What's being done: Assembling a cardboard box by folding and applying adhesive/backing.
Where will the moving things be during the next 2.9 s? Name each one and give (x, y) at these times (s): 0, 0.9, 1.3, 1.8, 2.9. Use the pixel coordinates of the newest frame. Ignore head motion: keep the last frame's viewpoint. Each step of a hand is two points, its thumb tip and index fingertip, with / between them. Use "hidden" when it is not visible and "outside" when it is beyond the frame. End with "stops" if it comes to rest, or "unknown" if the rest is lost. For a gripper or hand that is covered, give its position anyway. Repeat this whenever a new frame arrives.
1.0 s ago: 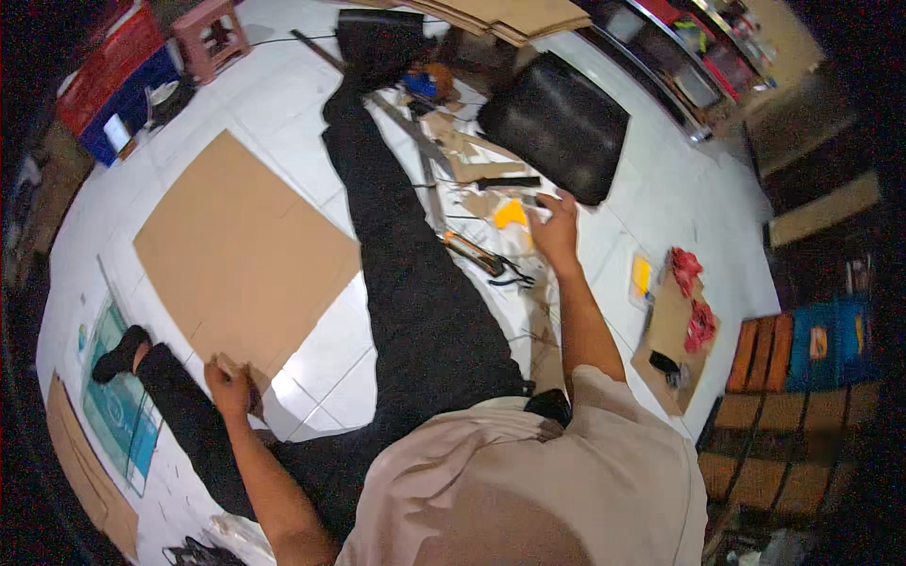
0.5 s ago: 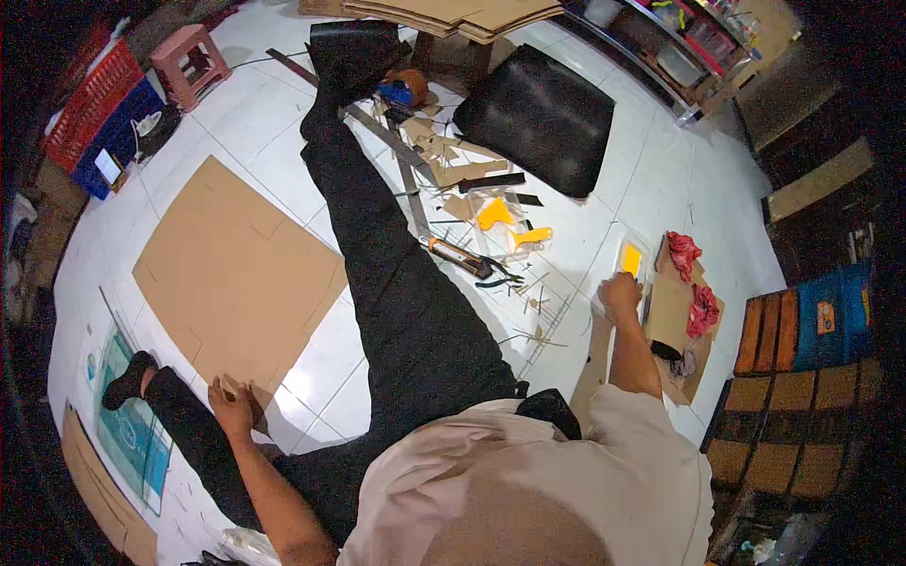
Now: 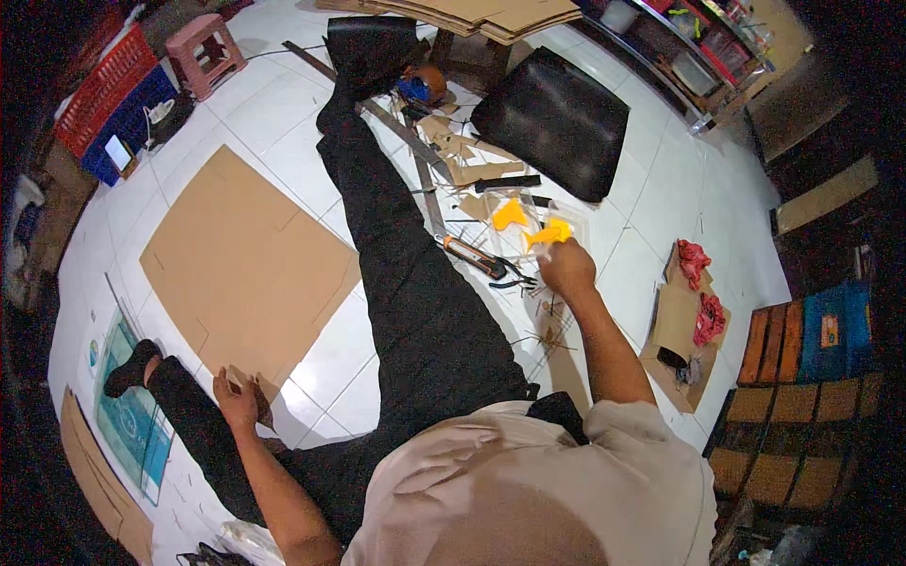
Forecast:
wide yellow plastic scraper: (510, 214) (502, 215) (502, 219) (551, 194) (496, 153)
right hand: (540, 261)/(554, 254) (514, 220)/(511, 213) (510, 229)/(501, 211) (564, 201)/(564, 201) (498, 175)/(504, 159)

